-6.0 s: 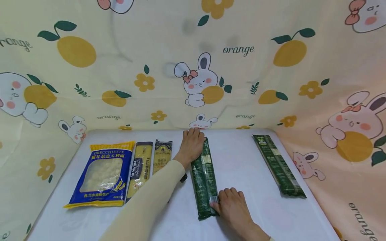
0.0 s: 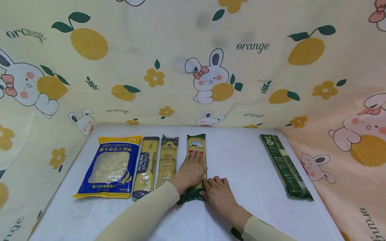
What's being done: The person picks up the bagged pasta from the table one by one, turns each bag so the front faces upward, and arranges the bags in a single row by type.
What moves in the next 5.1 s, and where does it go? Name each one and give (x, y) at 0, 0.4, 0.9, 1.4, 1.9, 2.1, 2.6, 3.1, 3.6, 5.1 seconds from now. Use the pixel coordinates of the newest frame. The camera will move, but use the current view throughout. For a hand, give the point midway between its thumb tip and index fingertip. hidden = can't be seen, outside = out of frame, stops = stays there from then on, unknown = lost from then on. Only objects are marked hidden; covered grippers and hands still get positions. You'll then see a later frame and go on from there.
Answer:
green Olivoila spaghetti bag with red label: (285, 166) (285, 166) (285, 166) (284, 165) (273, 165) (258, 165) (235, 167) (230, 170) (221, 174) (222, 176)
right hand: (206, 186) (224, 178) (269, 164) (279, 166) (265, 167) (251, 168) (239, 171) (234, 176) (227, 181) (239, 203)

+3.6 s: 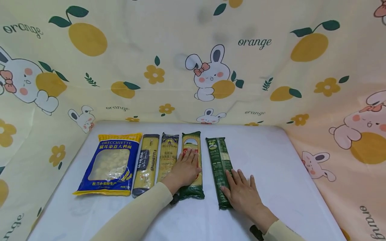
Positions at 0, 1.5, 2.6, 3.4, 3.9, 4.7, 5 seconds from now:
green Olivoila spaghetti bag with red label: (221, 171) (223, 174) (226, 165) (233, 155) (234, 157) (222, 159) (221, 158)
left hand: (204, 161) (225, 140) (233, 125) (238, 118) (239, 123) (223, 123) (221, 123)
right hand: (228, 179) (239, 201) (238, 195) (241, 185) (237, 187) (237, 189) (233, 184)

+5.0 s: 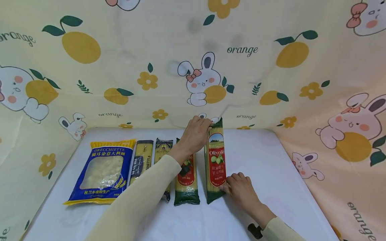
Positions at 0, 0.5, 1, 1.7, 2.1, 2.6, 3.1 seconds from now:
green Olivoila spaghetti bag with red label: (215, 161) (214, 161) (213, 171) (212, 170) (210, 172) (210, 171) (209, 168)
left hand: (215, 126) (211, 127) (207, 135) (207, 135) (207, 138) (216, 173) unknown
right hand: (228, 186) (226, 187) (229, 194) (227, 192) (224, 189) (220, 187) (218, 182)

